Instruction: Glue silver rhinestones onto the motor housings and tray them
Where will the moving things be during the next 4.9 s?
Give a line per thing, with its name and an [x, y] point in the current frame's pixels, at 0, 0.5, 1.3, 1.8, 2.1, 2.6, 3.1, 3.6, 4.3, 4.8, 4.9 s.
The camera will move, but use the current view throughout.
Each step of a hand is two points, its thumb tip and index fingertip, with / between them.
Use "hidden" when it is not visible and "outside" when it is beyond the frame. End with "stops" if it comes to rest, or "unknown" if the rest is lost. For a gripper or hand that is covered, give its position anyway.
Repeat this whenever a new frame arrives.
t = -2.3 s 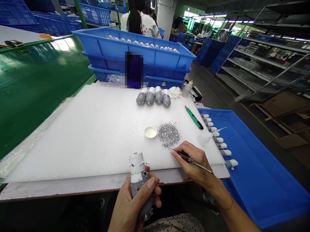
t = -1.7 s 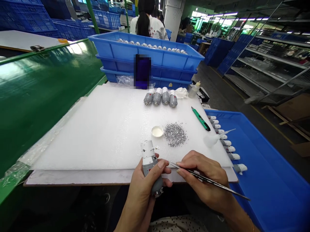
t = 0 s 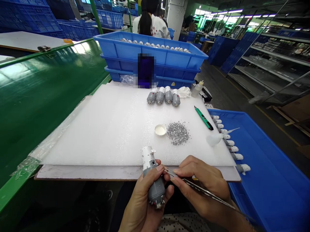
grey and white motor housing: [153, 178] [151, 177] [147, 173] [148, 176] [154, 179] [155, 181] [156, 181] [156, 181] [151, 176] [144, 172] [144, 172]
black metal tweezers: [208, 194] [205, 188] [175, 127] [199, 139] [201, 169] [201, 170] [199, 166] [199, 166] [200, 172] [198, 182] [199, 186]
left hand: [161, 168]/[158, 163] [161, 165]/[159, 161] [151, 161]/[157, 164] [149, 161]/[156, 163] [156, 165]/[161, 165] [158, 169]/[161, 166] [158, 170]/[163, 170] [160, 170]/[163, 168] [156, 170]/[155, 163] [152, 165]/[145, 164] [153, 164]/[143, 164]
right hand: [178, 178]/[176, 181] [176, 174]/[176, 180] [161, 129]/[167, 135] [169, 133]/[176, 143] [173, 156]/[177, 170] [175, 156]/[178, 172] [176, 154]/[180, 169] [176, 156]/[179, 170] [174, 160]/[177, 175] [171, 164]/[176, 182] [170, 168]/[175, 184]

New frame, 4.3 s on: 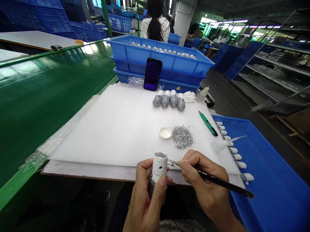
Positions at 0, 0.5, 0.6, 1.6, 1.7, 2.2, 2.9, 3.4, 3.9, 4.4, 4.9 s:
grey and white motor housing: [158, 178] [152, 173] [151, 173] [152, 169] [152, 169] [151, 167] [153, 188] [152, 180] [155, 174] [154, 175] [156, 179]
black metal tweezers: [209, 177] [207, 186] [208, 191] [208, 192] [208, 192] [211, 191] [209, 164] [198, 161] [208, 177] [199, 194] [212, 188]
left hand: [164, 172]/[162, 165] [160, 166]/[152, 165] [160, 165]/[150, 165] [160, 164]/[151, 167] [160, 163]/[152, 167] [156, 158]/[156, 169] [152, 159]/[170, 170] [171, 170]/[163, 163] [168, 158]/[162, 156] [166, 159]/[162, 156] [168, 164]/[168, 160]
right hand: [183, 163]/[185, 178] [179, 167]/[184, 185] [179, 171]/[183, 187] [177, 170]/[183, 186] [177, 170]/[182, 187] [179, 169]/[182, 182] [189, 153]/[191, 161] [182, 150]/[183, 156] [183, 163]/[185, 170] [179, 179]/[173, 179] [180, 177]/[182, 181]

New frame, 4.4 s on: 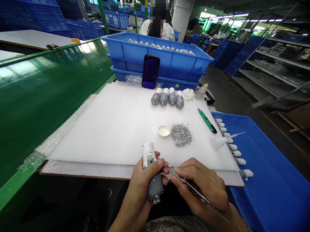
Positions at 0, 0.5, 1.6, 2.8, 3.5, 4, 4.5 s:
grey and white motor housing: [152, 173] [154, 177] [151, 178] [150, 178] [149, 181] [146, 182] [155, 179]
black metal tweezers: [196, 192] [210, 186] [202, 173] [203, 177] [183, 132] [188, 133] [207, 179]
left hand: [164, 158]/[160, 154] [166, 162]/[166, 158] [164, 162]/[164, 159] [162, 161]/[157, 156] [147, 157]/[161, 161] [144, 157]/[158, 157] [148, 158]/[162, 155]
right hand: [177, 177]/[170, 177] [178, 175]/[179, 179] [177, 167]/[183, 180] [175, 168]/[179, 180] [168, 131]/[174, 138] [167, 129]/[173, 136] [175, 161]/[180, 175]

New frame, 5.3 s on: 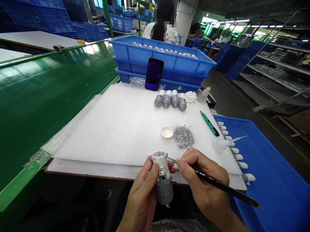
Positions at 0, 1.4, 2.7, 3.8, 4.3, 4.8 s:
grey and white motor housing: [163, 179] [157, 187] [154, 178] [155, 176] [158, 179] [157, 176]
black metal tweezers: [211, 181] [213, 168] [195, 164] [208, 197] [191, 134] [193, 132]
left hand: [157, 161]/[166, 157] [160, 166]/[172, 166] [167, 162]/[161, 157] [165, 163]/[160, 156] [164, 159]/[169, 164] [160, 158]/[166, 162]
right hand: [180, 162]/[181, 176] [190, 154]/[192, 162] [183, 149]/[182, 156] [178, 177]/[176, 181] [174, 131]/[181, 139] [171, 129]/[177, 137]

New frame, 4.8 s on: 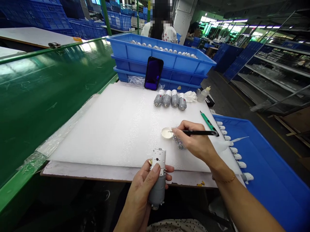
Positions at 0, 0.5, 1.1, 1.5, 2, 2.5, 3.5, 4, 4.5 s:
grey and white motor housing: [157, 179] [165, 179] [165, 180] [165, 181] [164, 179] [162, 178] [157, 181] [156, 178] [153, 175]
black metal tweezers: [194, 133] [214, 169] [209, 166] [209, 164] [208, 166] [204, 167] [208, 163] [200, 160] [200, 161]
left hand: [160, 160]/[166, 163] [166, 162]/[172, 161] [169, 166]/[171, 163] [169, 166]/[169, 164] [171, 167]/[167, 163] [170, 166]/[165, 170] [156, 161]/[171, 161] [169, 165]/[165, 160] [166, 163]/[161, 159]
right hand: [171, 130]/[178, 138] [187, 157]/[190, 170] [187, 156]/[191, 171] [187, 156]/[192, 170] [185, 157]/[190, 171] [182, 158]/[187, 172] [187, 151]/[189, 157] [184, 149]/[186, 155] [183, 149]/[186, 156]

